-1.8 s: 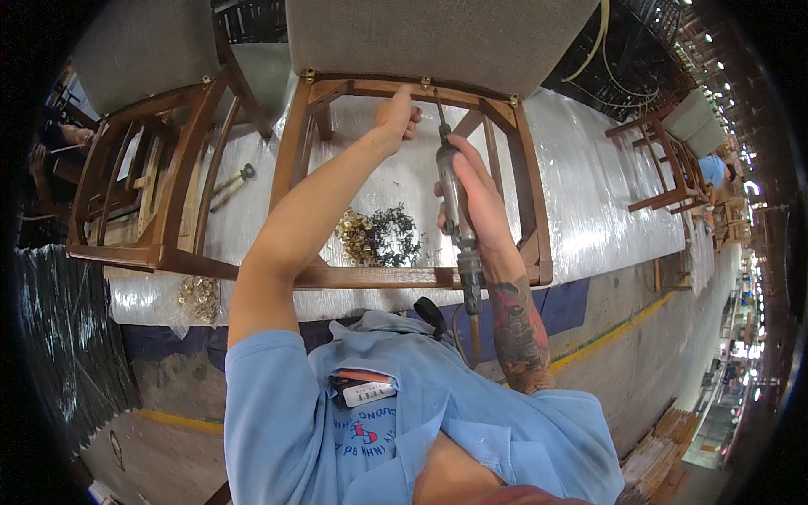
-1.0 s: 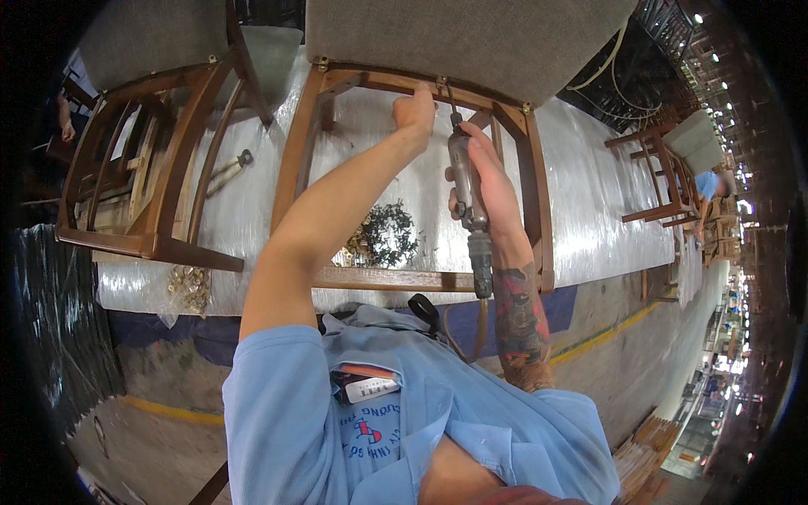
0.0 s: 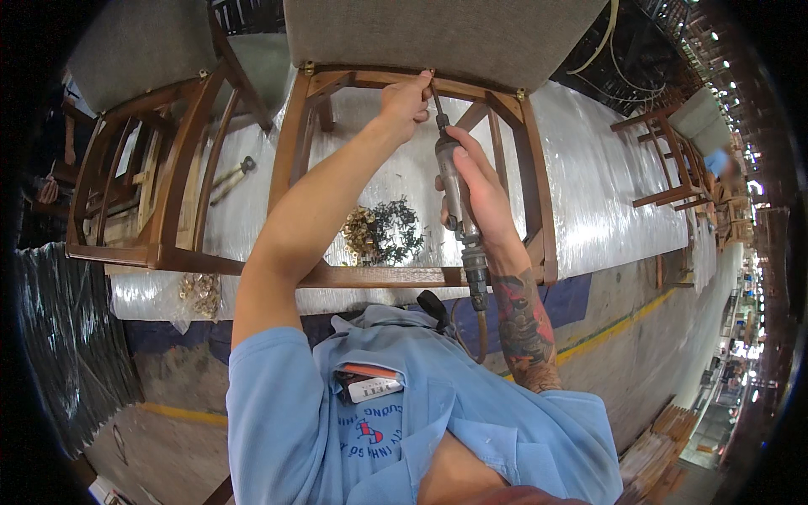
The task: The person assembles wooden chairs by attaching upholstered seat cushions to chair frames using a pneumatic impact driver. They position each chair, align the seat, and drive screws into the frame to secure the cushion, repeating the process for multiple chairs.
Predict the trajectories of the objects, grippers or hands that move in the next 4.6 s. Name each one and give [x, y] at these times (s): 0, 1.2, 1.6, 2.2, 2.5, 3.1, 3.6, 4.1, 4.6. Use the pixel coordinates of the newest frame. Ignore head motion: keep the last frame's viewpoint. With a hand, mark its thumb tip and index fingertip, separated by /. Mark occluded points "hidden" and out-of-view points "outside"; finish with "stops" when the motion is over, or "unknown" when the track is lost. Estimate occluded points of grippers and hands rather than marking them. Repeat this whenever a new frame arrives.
pneumatic screwdriver: [456, 196] [453, 184] [451, 178] [452, 174] [455, 164] [469, 174] [468, 216] stops
left hand: [426, 71]/[428, 87] [432, 82]/[421, 96] [434, 82]/[423, 97] [440, 84]/[431, 101] [442, 84]/[430, 99] [425, 109]/[432, 111] [416, 93]/[422, 101] stops
right hand: [461, 149]/[447, 133] [454, 131]/[444, 120] [455, 130]/[444, 117] [451, 124]/[445, 111] [455, 119]/[445, 107] [468, 120]/[459, 109] [446, 176]/[448, 150] [439, 183]/[439, 156] [445, 182]/[439, 159]

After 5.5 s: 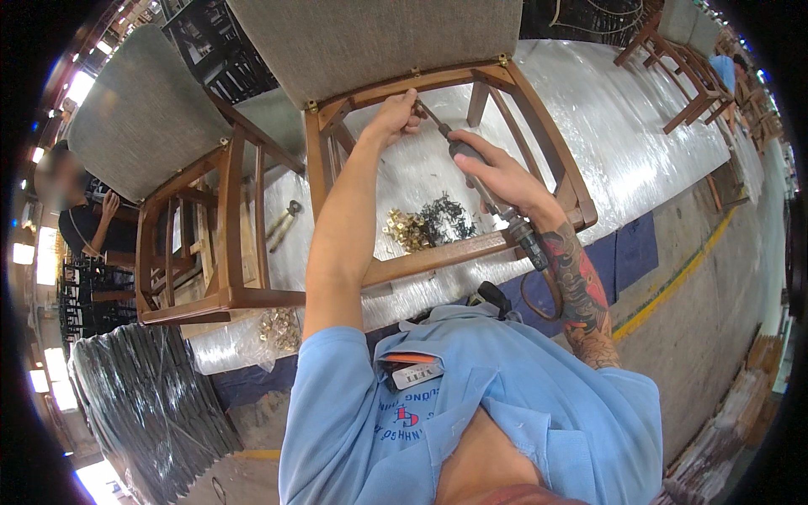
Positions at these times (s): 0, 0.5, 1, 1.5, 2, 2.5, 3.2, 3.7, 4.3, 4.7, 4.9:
pneumatic screwdriver: [487, 184] [484, 184] [485, 184] [480, 188] [483, 175] [514, 167] [622, 176] [598, 23] [565, 13] [530, 8] [533, 3]
handful of black screws: hidden hidden hidden hidden hidden hidden hidden [352, 222] [377, 224] stops
left hand: [411, 89]/[419, 105] [413, 88]/[418, 108] [418, 90]/[419, 108] [409, 97]/[409, 109] [327, 114]/[340, 126] [468, 124]/[474, 159] [509, 151]/[528, 180] [326, 194]/[335, 195] [355, 210]/[367, 208] [362, 214]/[368, 207] [367, 212]/[373, 200]
right hand: [458, 159]/[452, 142] [454, 164]/[449, 143] [454, 167]/[450, 144] [449, 173]/[444, 148] [481, 139]/[444, 118] [519, 118]/[471, 121] [620, 202]/[640, 109] [552, 23]/[557, 5] [525, 23]/[526, 11] [494, 11]/[499, 10] [499, 13]/[502, 14]

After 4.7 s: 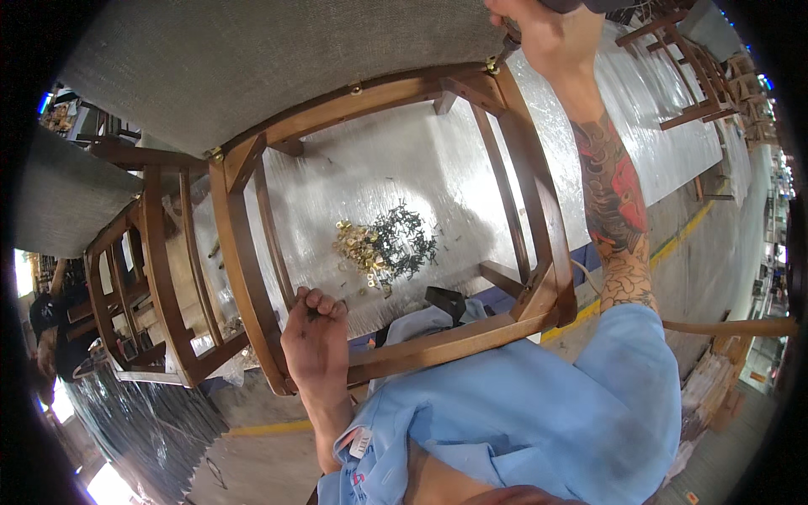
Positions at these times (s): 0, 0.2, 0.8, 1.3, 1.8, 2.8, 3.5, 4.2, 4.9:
pneumatic screwdriver: [566, 6] outside [597, 1] outside outside [504, 57] outside outside outside
handful of black screws: [313, 313] [318, 309] [315, 306] [311, 302] [314, 309] [319, 297] [320, 293] [303, 304] [302, 299]
left hand: [296, 299]/[301, 290] [301, 300]/[307, 277] [301, 287]/[310, 265] [286, 291]/[309, 303] [285, 294]/[309, 301] [299, 286]/[306, 263] [295, 284]/[306, 261] [300, 297]/[301, 269] [301, 297]/[300, 270]
right hand: outside outside/[511, 2] outside outside [375, 486]/[279, 501] [295, 151]/[211, 22] outside outside outside

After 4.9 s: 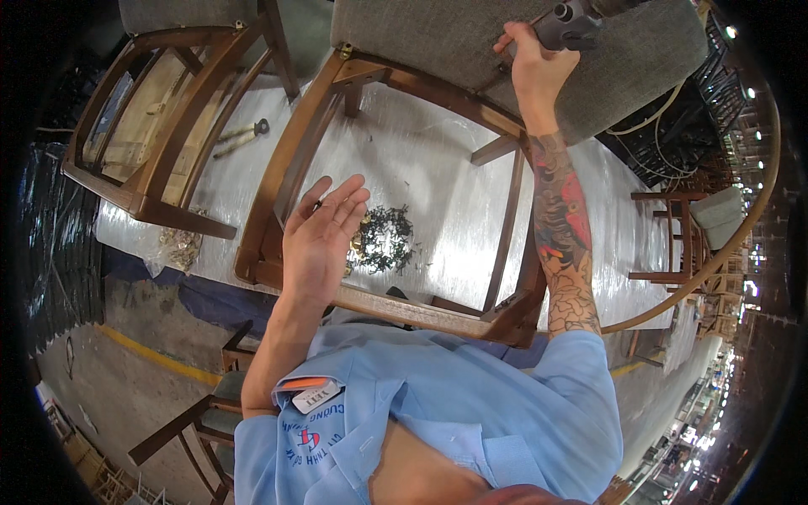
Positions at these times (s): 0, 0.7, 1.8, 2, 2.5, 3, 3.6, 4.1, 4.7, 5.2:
pneumatic screwdriver: [563, 27] [560, 28] [605, 59] [617, 96] [588, 129] [592, 108] outside [443, 2] outside outside
handful of black screws: [321, 203] hidden [335, 210] [330, 217] [331, 214] hidden hidden [347, 194] [344, 203] [343, 208]
left hand: [329, 197]/[333, 181] [323, 183]/[349, 188] [337, 192]/[326, 228] [333, 198]/[320, 232] [332, 196]/[319, 231] [336, 181]/[334, 221] [358, 195]/[353, 180] [360, 199]/[363, 177] [360, 194]/[363, 188] [358, 193]/[363, 192]
right hand: [514, 24]/[516, 30] [511, 25]/[506, 38] [559, 27]/[557, 16] [593, 59]/[574, 26] [580, 98]/[546, 47] [575, 75]/[550, 30] outside [380, 3]/outside outside outside

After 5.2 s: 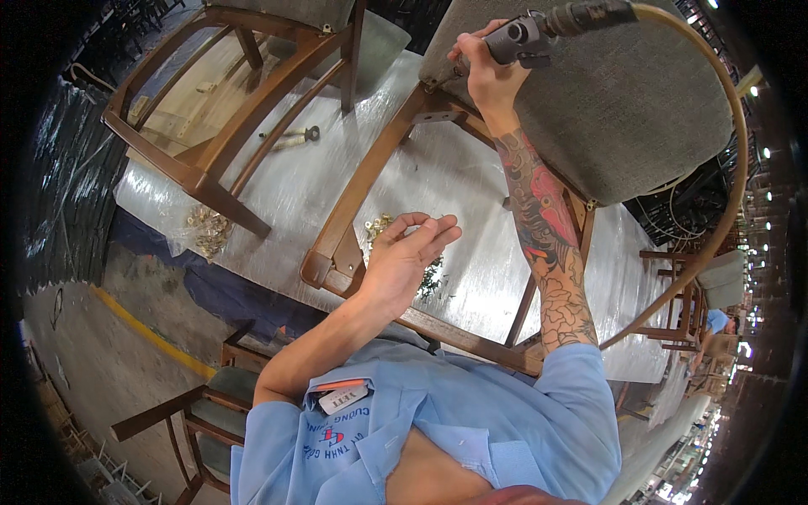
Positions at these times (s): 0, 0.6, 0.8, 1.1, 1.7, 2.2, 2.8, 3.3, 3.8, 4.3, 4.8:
pneumatic screwdriver: [518, 39] [645, 248] [660, 312] [597, 330] hidden hidden hidden hidden hidden [527, 325] [527, 325]
wooden chair with grey backrest: [486, 174] [486, 174] [486, 174] [486, 174] [488, 246] [516, 200] [588, 320] [598, 407] [561, 480] outside outside
left hand: [429, 220]/[432, 220] [407, 185]/[410, 196] [460, 218]/[450, 227] [447, 233]/[421, 219] [375, 151]/[354, 153] [385, 162]/[383, 169] [427, 413]/[379, 392] outside [607, 504]/outside [571, 492]/[565, 503] [550, 488]/[538, 497]
right hand: [466, 37]/[478, 33] [558, 76]/[576, 56] [666, 278]/[679, 257] [602, 323]/[598, 310] [599, 263]/[571, 243] [602, 266]/[579, 246] [624, 266]/[591, 261] [600, 252]/[555, 265] [513, 397]/[485, 434] outside outside

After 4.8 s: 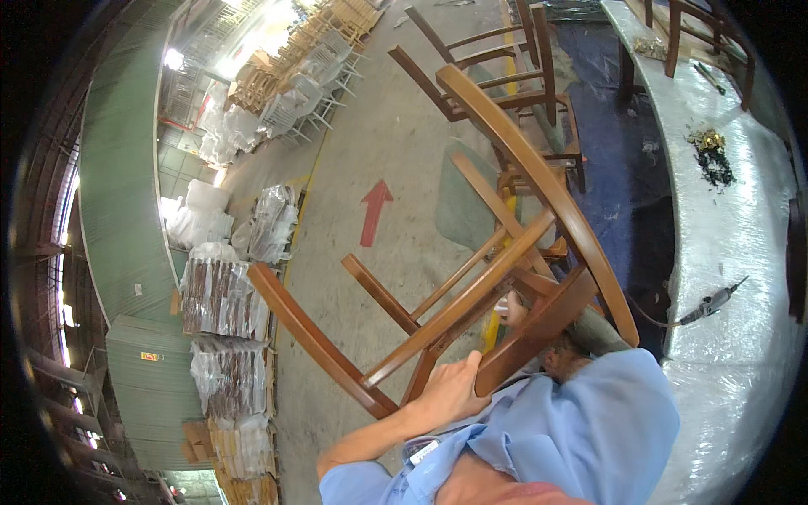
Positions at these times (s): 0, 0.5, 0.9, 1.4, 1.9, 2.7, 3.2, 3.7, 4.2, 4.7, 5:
wooden chair with grey backrest: [486, 284] [480, 271] [498, 271] [494, 198] [503, 189] [527, 210] [477, 178] [464, 178] [462, 174] [485, 175] [485, 175]
left hand: [484, 393]/[473, 366] [489, 357]/[478, 333] [505, 366]/[494, 339] [483, 262]/[482, 255] [478, 237]/[476, 234] [450, 207]/[446, 212] [373, 224]/[357, 219] [377, 201]/[363, 198] [375, 199]/[366, 199] [432, 273]/[438, 282] [507, 376]/[525, 379]
right hand: [451, 288]/[446, 297] [497, 179]/[508, 152] [467, 124]/[475, 126] [539, 105]/[542, 100] [561, 197]/[570, 183] [607, 194]/[611, 182] [641, 224]/[658, 206] [596, 216]/[608, 198] [548, 181]/[561, 171] [606, 265]/[616, 252] [583, 237]/[586, 230]

